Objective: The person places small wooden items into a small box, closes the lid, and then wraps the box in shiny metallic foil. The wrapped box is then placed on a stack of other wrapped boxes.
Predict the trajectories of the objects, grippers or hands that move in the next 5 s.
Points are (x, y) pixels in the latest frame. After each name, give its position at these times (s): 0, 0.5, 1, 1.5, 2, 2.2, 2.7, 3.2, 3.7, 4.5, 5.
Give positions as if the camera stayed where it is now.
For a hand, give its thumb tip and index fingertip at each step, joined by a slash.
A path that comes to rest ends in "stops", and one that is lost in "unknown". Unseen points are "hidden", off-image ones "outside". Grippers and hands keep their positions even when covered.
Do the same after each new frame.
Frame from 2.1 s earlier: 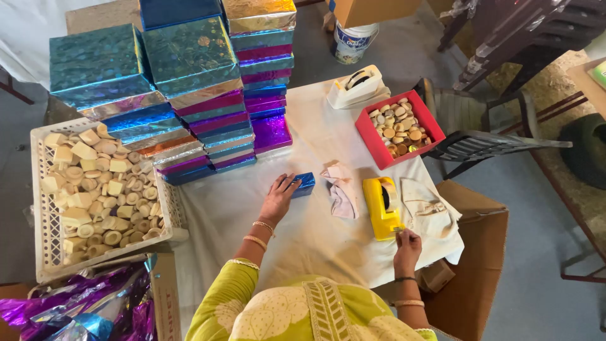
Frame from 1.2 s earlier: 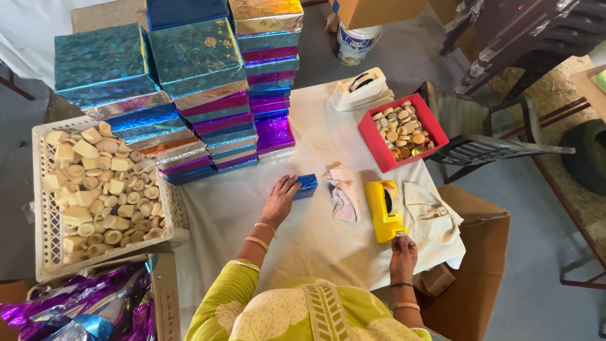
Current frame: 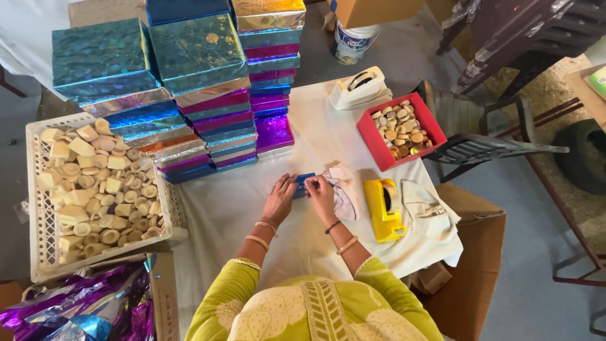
right hand: (306, 181)/(308, 181) (298, 180)/(302, 179) (298, 182)/(301, 176) (301, 182)/(311, 173) (311, 190)/(314, 174) (321, 192)/(322, 181) (308, 188)/(306, 186) (294, 181)/(295, 181) (295, 183)/(301, 177) (315, 194)/(319, 187) (310, 192)/(314, 186)

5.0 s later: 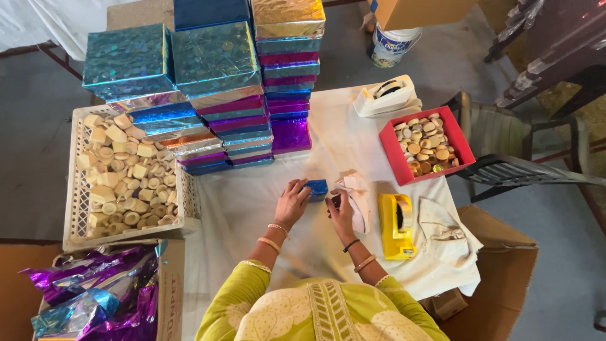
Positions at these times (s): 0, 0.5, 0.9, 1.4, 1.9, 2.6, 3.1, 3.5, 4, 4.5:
small blue foil-wrapped box: (315, 189) (314, 192) (317, 196) (308, 195) (322, 197) (299, 132) (293, 133) stops
left hand: (309, 196)/(309, 190) (306, 203)/(305, 184) (308, 209)/(307, 193) (318, 220)/(321, 211) (313, 236)/(309, 220) (286, 244)/(281, 228) (285, 242)/(281, 227) (283, 240)/(280, 226) (289, 235)/(285, 221) (269, 228)/(267, 225)
right hand: (326, 199)/(331, 194) (334, 201)/(337, 199) (329, 203)/(331, 200) (338, 198)/(332, 200) (341, 196)/(342, 193) (317, 127)/(316, 127) (316, 121)/(313, 124) (328, 151)/(328, 148) (342, 236)/(342, 223) (346, 230)/(345, 219)

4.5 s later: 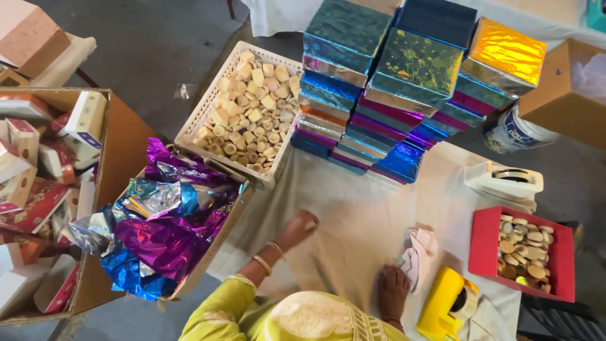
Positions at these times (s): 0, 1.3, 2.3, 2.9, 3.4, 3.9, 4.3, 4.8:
pale pink cloth: (419, 256) (419, 256) (419, 256) (386, 238) (349, 227) (352, 247) (358, 259) (382, 261)
pale wooden dreidel: hidden hidden (247, 135) (316, 233) (339, 247) (363, 263) (360, 258) (316, 214)
left hand: (316, 228)/(316, 224) (236, 131)/(216, 112) (258, 145)/(246, 134) (316, 221)/(323, 223) (358, 247)/(356, 235) (363, 269)/(368, 255) (357, 267)/(360, 253) (316, 212)/(310, 203)
right hand: (382, 275)/(386, 265) (384, 278)/(388, 270) (379, 277)/(384, 267) (388, 239)/(392, 230) (361, 231)/(350, 219) (357, 245)/(348, 237) (359, 245)/(352, 246) (397, 259)/(393, 259)

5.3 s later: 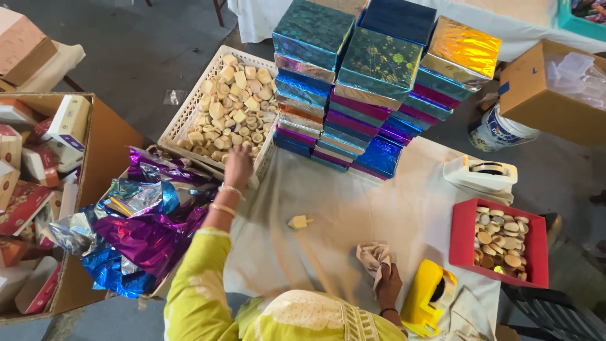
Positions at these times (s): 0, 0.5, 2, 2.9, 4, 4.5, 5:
pale pink cloth: (374, 260) (372, 260) (343, 255) (344, 260) (366, 276) (364, 276) (340, 237)
tan wooden dreidel: hidden hidden (343, 228) (334, 248) (325, 225) stops
left hand: (252, 156)/(250, 150) (235, 149)/(225, 134) (342, 239)/(342, 224) (334, 255)/(333, 243) (249, 156)/(246, 154) (247, 154)/(247, 154) (292, 192)/(296, 188)
right hand: (386, 263)/(385, 265) (385, 266)/(384, 266) (356, 231)/(340, 224) (352, 240)/(348, 243) (373, 260)/(370, 260) (373, 259)/(369, 259) (340, 235)/(352, 221)

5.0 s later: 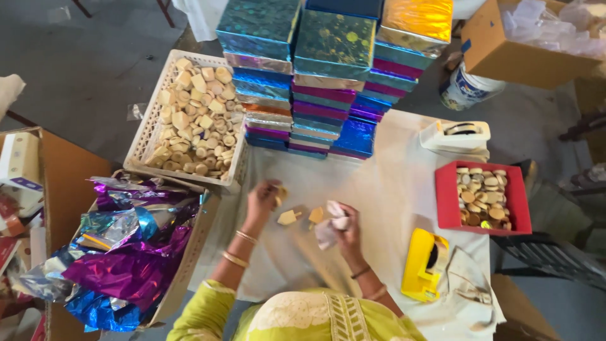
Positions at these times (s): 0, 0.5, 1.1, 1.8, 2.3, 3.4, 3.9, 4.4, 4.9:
pale pink cloth: (331, 224) (317, 227) (331, 235) (389, 235) stops
pale wooden dreidel: (288, 217) (288, 217) (288, 217) (288, 217) (288, 217) (300, 204) stops
round wooden spinning top: (279, 194) (308, 209) (322, 217) (341, 222) (341, 217) (349, 197) stops
cream patterned box lid: (19, 160) (19, 160) hidden hidden hidden hidden hidden (5, 164) (11, 163)
left hand: (275, 190)/(279, 185) (306, 206)/(310, 200) (317, 214)/(323, 208) (336, 213)/(339, 209) (329, 208)/(338, 207) (295, 215)/(297, 195) (223, 218)/(223, 207) (34, 188)/outside (29, 177)/outside
right hand: (331, 222)/(340, 206) (315, 221)/(318, 211) (331, 227)/(329, 215) (343, 218)/(343, 208) (338, 223)/(342, 211) (330, 212)/(330, 198) (327, 228)/(328, 215) (329, 235)/(333, 221) (332, 242)/(338, 228)

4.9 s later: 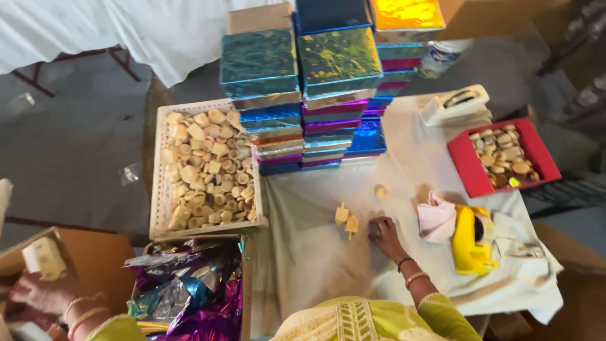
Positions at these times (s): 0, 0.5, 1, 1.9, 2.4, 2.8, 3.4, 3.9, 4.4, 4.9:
pale wooden dreidel: (341, 215) (334, 209) (350, 211) (376, 214) (375, 213) (374, 210) (330, 187) stops
tan wooden dreidel: (352, 224) (352, 224) (352, 224) (352, 224) (352, 224) (352, 224) (352, 224) (352, 224) (384, 218) (356, 181)
small white box base: (47, 260) (98, 219) (325, 194) (337, 189) (337, 189) (343, 187) stops
cream patterned box lid: (44, 258) (103, 214) (328, 191) (328, 225) (322, 229) stops
left hand: (63, 265)/(30, 274) (108, 253)/(81, 250) (311, 203)/(305, 198) (303, 237)/(313, 232) (323, 216)/(322, 203) (325, 208)/(326, 200) (321, 207)/(327, 200) (321, 208)/(326, 199) (327, 214)/(332, 203) (323, 219)/(330, 206)
right hand: (370, 236)/(372, 220) (331, 220)/(334, 198) (351, 229)/(345, 215) (362, 222)/(373, 204) (365, 226)/(371, 204) (366, 221)/(373, 203) (326, 197)/(327, 180) (359, 189)/(363, 178) (374, 226)/(381, 209) (349, 186)/(351, 174)

